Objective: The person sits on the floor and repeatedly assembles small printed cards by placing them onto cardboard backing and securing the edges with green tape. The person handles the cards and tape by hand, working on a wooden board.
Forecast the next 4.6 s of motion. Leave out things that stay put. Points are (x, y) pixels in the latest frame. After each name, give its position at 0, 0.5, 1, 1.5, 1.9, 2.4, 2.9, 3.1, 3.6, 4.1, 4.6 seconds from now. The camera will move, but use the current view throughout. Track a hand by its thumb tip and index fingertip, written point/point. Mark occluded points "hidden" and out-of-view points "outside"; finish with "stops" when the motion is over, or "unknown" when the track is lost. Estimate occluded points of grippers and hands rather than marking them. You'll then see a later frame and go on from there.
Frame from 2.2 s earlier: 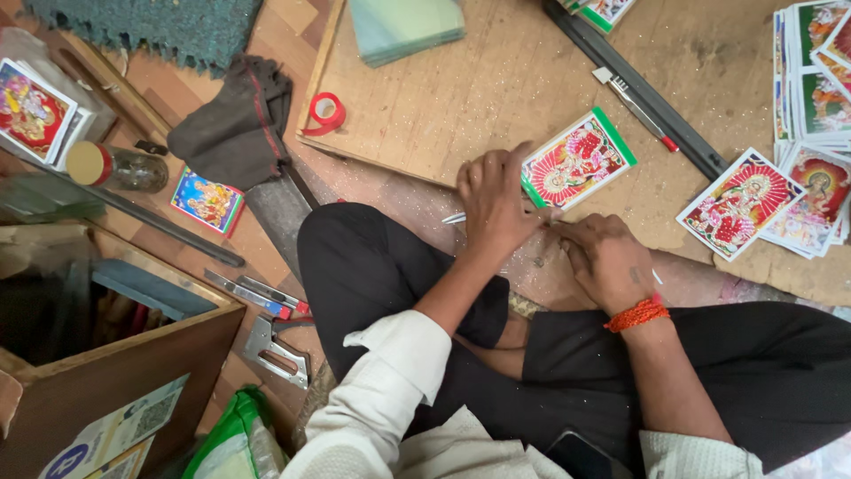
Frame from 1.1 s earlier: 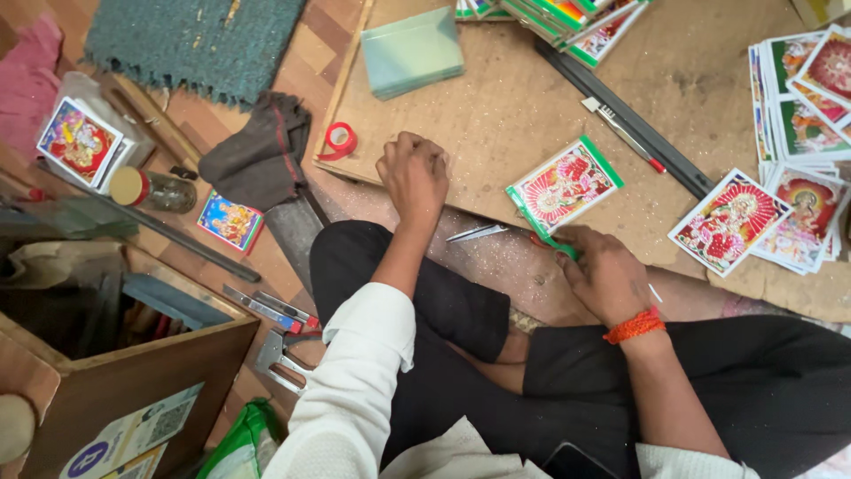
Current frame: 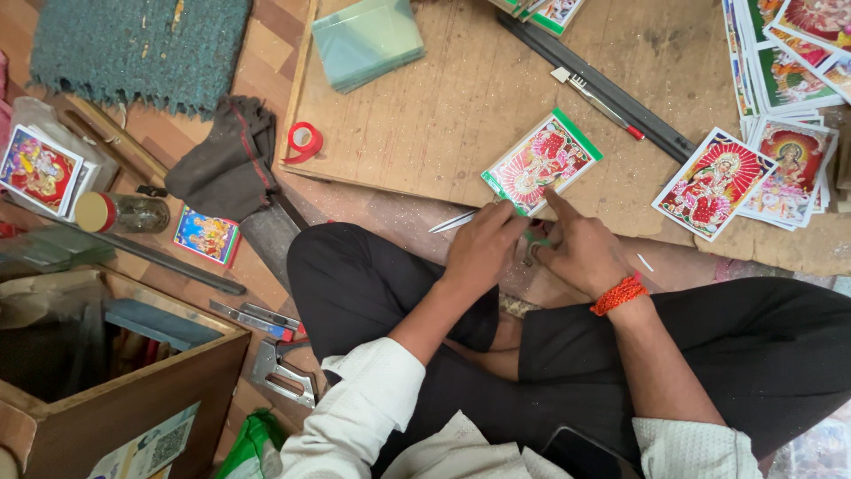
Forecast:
green-edged deity card: (540, 164) (542, 167) (574, 24) outside stops
green tape roll: (539, 249) (587, 220) (593, 208) (609, 195) stops
cardboard backing piece: hidden outside outside outside outside outside outside (701, 104) (512, 146) (507, 166) (503, 170)
red printed deity card: (789, 161) (789, 161) (789, 161) (789, 161) (789, 161) hidden hidden hidden hidden (754, 126) (531, 157)
left hand: (514, 236)/(524, 224) (493, 187)/(482, 142) (547, 100)/(544, 20) (494, 182)/(487, 144) (419, 190)/(408, 168) (405, 192)/(394, 174) (407, 188)/(399, 169) (417, 190)/(409, 176) (465, 201)/(448, 158) (486, 226)/(473, 174) (452, 182)/(442, 160)
right hand: (539, 251)/(549, 188) (587, 221)/(609, 173) (598, 208)/(616, 175) (648, 196)/(664, 170) outside outside outside (820, 88)/outside (702, 193)/(730, 130) (786, 136)/(804, 119) (550, 151)/(573, 114)

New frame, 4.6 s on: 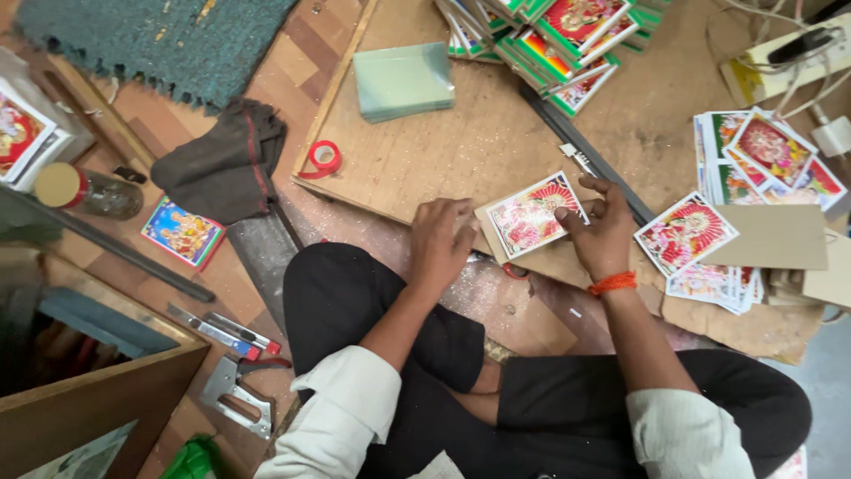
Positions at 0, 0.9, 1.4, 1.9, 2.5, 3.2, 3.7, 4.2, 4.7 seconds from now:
green tape roll: (597, 260) (597, 260) (597, 260) (597, 260) (597, 260) (597, 260) (597, 260) (595, 259) (524, 282)
left hand: (474, 224)/(469, 203) (486, 219)/(481, 203) (486, 218)/(481, 203) (489, 220)/(482, 201) (491, 228)/(488, 205) (490, 225)/(486, 198) (488, 223)/(483, 197) (469, 234)/(470, 221) (509, 290)/(514, 279)
right hand: (563, 213)/(586, 186) (576, 223)/(583, 223) (575, 223)/(583, 223) (575, 223)/(583, 221) (574, 221)/(581, 222) (575, 223)/(582, 222) (593, 218)/(598, 216) (598, 256)/(609, 249) (534, 285)/(537, 272)

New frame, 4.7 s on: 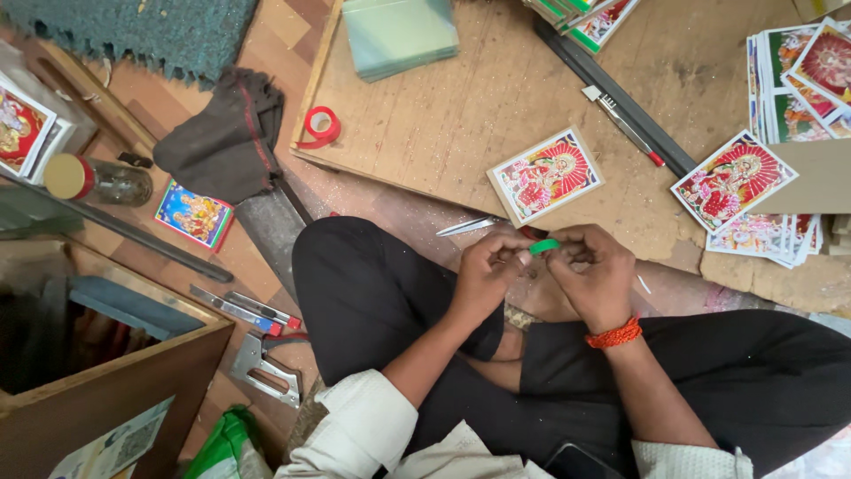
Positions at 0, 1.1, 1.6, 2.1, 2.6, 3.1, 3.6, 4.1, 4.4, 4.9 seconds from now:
green tape roll: (544, 246) (541, 255) (539, 256) (538, 254) (545, 259) (550, 254) (551, 251) (544, 260) (542, 261) (563, 251)
scissors: (484, 224) (484, 224) (484, 224) (484, 224) (484, 224) (484, 224) (484, 224) (511, 222) stops
left hand: (527, 257)/(532, 245) (492, 175)/(489, 171) (492, 176)/(489, 172) (522, 221)/(499, 143) (446, 145)/(448, 119) (452, 124)/(440, 110) (488, 229)/(503, 212) (501, 245)/(517, 231) (507, 243)/(519, 232) (480, 196)/(488, 179)
right hand: (554, 250)/(557, 236) (532, 262)/(528, 231) (532, 262)/(524, 230) (532, 261)/(524, 233) (535, 264)/(532, 232) (539, 259)/(539, 230) (542, 259)/(563, 202) (539, 265)/(548, 209) (546, 259)/(547, 209) (567, 252)/(557, 221)

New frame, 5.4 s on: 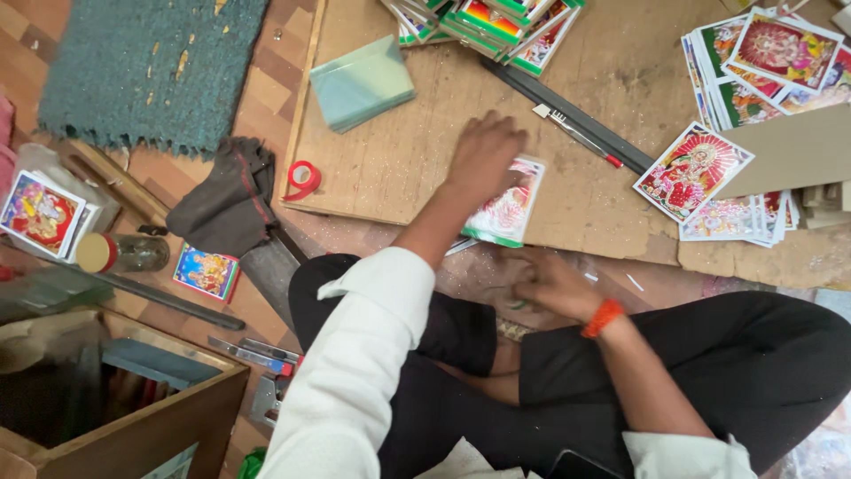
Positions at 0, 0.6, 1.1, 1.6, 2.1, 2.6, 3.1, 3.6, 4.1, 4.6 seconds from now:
green tape roll: (520, 293) (572, 228) (518, 244) (502, 282) (500, 274) (500, 273) (475, 268) stops
red printed deity card: (505, 204) (529, 210) (528, 206) (527, 210) (527, 209) (529, 208) (522, 211) (517, 213) stops
left hand: (518, 180)/(522, 147) (486, 211)/(469, 182) (512, 261)/(515, 250) (467, 214)/(467, 210) (473, 205)/(468, 205) (472, 204)/(468, 205) (459, 212)/(456, 182) (468, 244)/(466, 207) (473, 226)/(464, 215) (469, 211)/(462, 214)
right hand: (516, 289)/(505, 248) (580, 225)/(577, 208) (530, 250)/(536, 234) (507, 285)/(513, 275) (506, 284)/(509, 257) (505, 284)/(508, 262) (541, 260)/(554, 215) (477, 286)/(519, 209) (477, 293)/(482, 222) (501, 259)/(539, 179)

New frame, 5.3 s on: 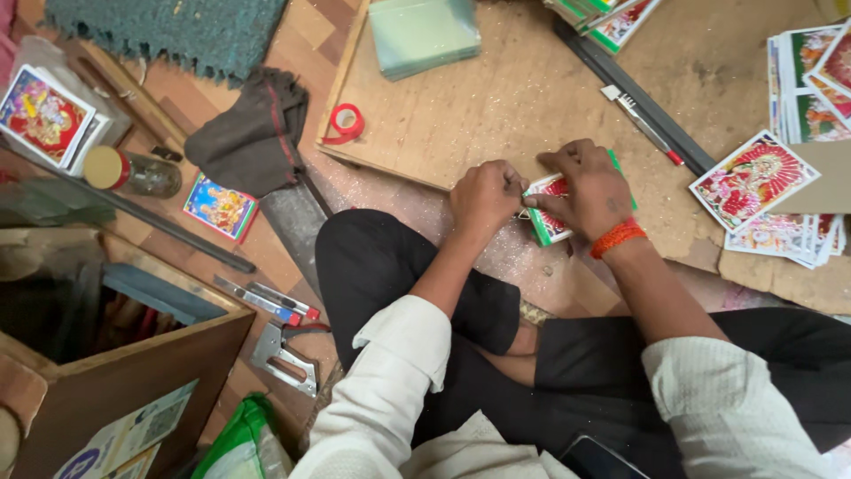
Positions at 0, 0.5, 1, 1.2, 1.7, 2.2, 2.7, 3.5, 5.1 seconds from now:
green tape roll: hidden hidden (548, 246) (550, 248) (558, 255) (565, 261) (593, 251) (665, 217) hidden
scissors: (503, 219) (503, 219) (503, 219) (503, 219) (504, 222) (504, 224) (571, 220) stops
cardboard backing piece: (822, 177) (822, 177) (822, 177) (822, 177) (822, 177) (822, 177) (822, 177) (822, 177) (617, 176)
red printed deity card: (574, 200) (578, 198) (579, 195) (582, 195) (584, 195) (582, 194) (585, 197) (660, 103) outside
left hand: (517, 183)/(515, 186) (514, 175)/(510, 170) (486, 87)/(495, 77) (479, 109)/(490, 91) (507, 260)/(530, 242) (520, 253)/(534, 240) (489, 184)/(501, 160) (615, 170)/(628, 102) (535, 182)/(529, 153)
right hand: (532, 204)/(542, 158) (549, 270)/(574, 225) (549, 259)/(561, 214) (538, 262)/(564, 215) (541, 256)/(563, 210) (571, 253)/(563, 213) (608, 252)/(600, 204) (670, 218)/(663, 203) (677, 178)/(676, 168)

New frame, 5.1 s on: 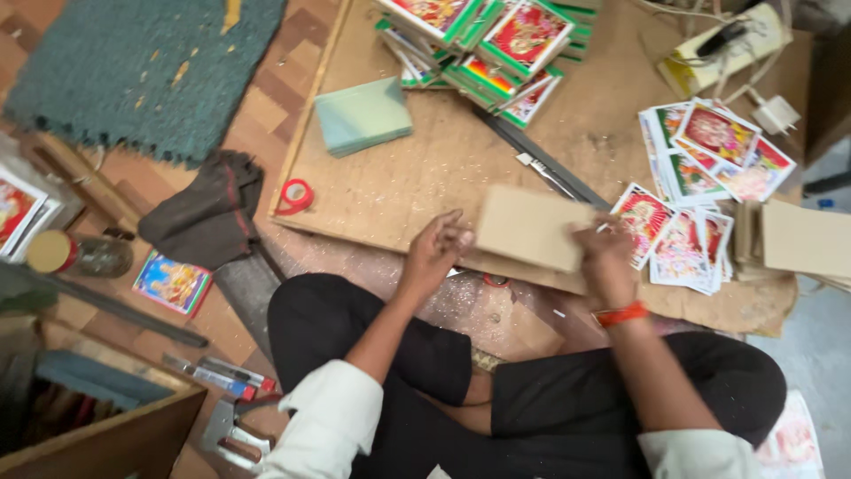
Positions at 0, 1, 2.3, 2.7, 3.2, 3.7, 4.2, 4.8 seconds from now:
cardboard backing piece: (535, 228) (488, 245) (500, 235) stops
red printed deity card: (640, 224) (541, 210) (500, 234) stops
left hand: (466, 237)/(459, 213) (449, 248)/(447, 233) (470, 242)/(453, 227) (470, 240)/(453, 227) (469, 239)/(452, 227) (469, 240)/(453, 228) (468, 240)/(453, 227) (456, 233)/(448, 220)
right hand: (582, 226)/(579, 218) (576, 211)/(588, 200) (550, 234)/(557, 234) (549, 234)/(558, 233) (548, 234)/(556, 232) (548, 240)/(554, 234) (547, 242)/(553, 234) (572, 249)/(572, 240)

